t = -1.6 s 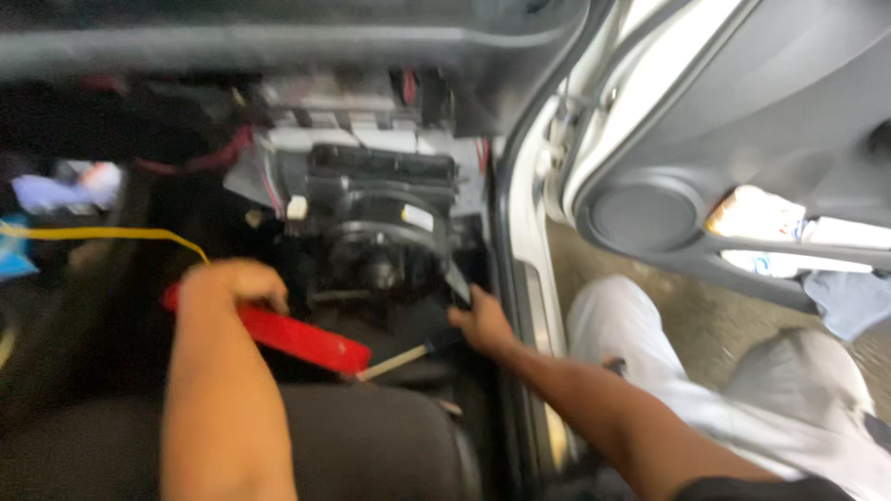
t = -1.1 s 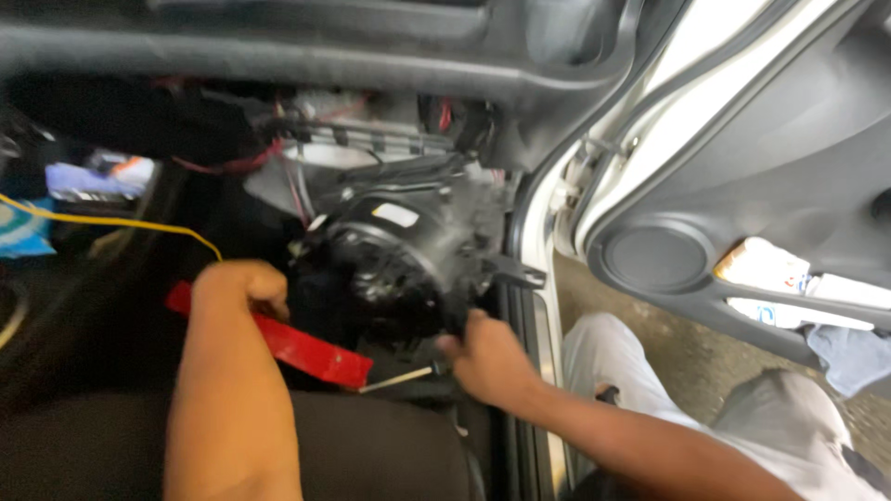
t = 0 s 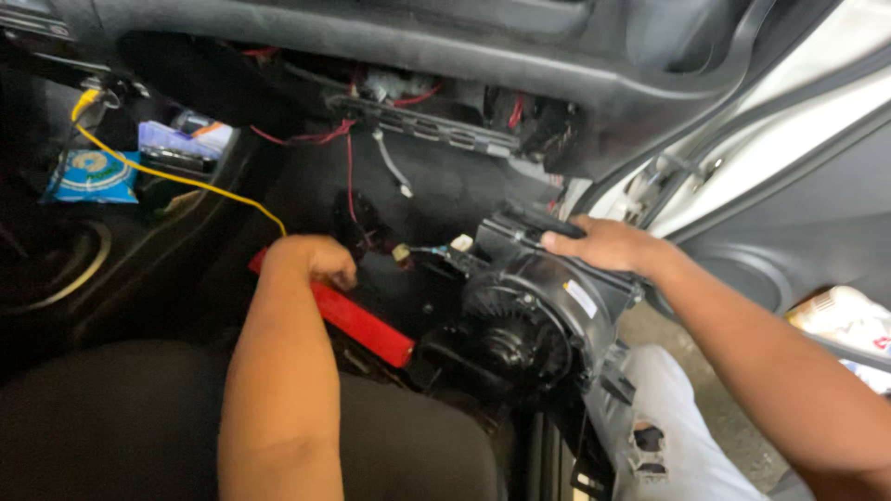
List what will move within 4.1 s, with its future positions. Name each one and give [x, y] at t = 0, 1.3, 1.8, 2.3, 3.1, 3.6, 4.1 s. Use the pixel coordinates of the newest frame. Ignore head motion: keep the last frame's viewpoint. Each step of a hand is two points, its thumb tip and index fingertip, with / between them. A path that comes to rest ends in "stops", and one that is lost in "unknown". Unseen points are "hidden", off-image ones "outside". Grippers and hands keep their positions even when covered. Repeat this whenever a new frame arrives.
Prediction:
black plastic blower motor housing: [536, 306] [582, 342] hidden hidden outside outside hidden
left hand: [350, 285]/[349, 289] [562, 227]/[509, 208] outside/[849, 240] outside outside outside [644, 338]/[637, 298]
right hand: [541, 240]/[571, 225] [652, 306]/[666, 323] outside unknown

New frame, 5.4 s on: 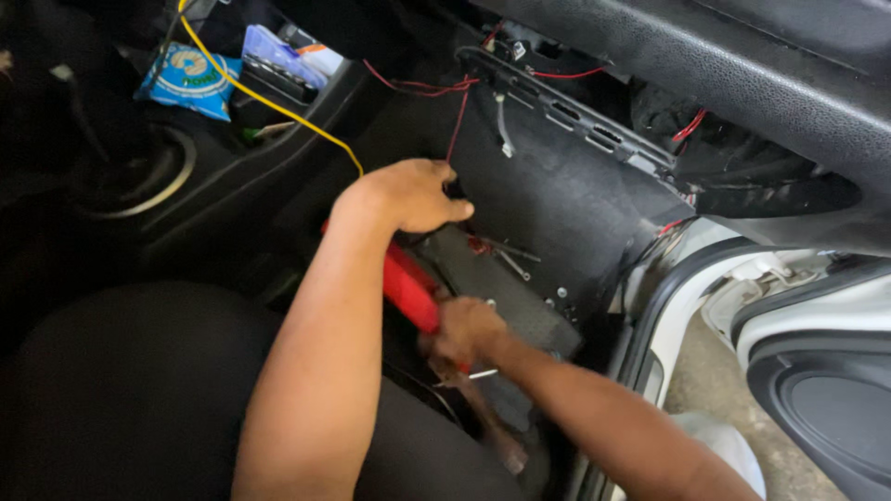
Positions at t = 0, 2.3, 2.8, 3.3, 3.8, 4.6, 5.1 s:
flat red rectangular box: [404, 285] [466, 284] stops
smartphone in a yellow case: hidden hidden outside [194, 498] [457, 209] [554, 118] [485, 100]
left hand: [465, 211]/[445, 174] [512, 240]/[507, 219] [481, 183]/[484, 181] [494, 191]/[493, 190] [502, 140]/[489, 140] [507, 159]/[510, 85] [489, 118]/[457, 87]

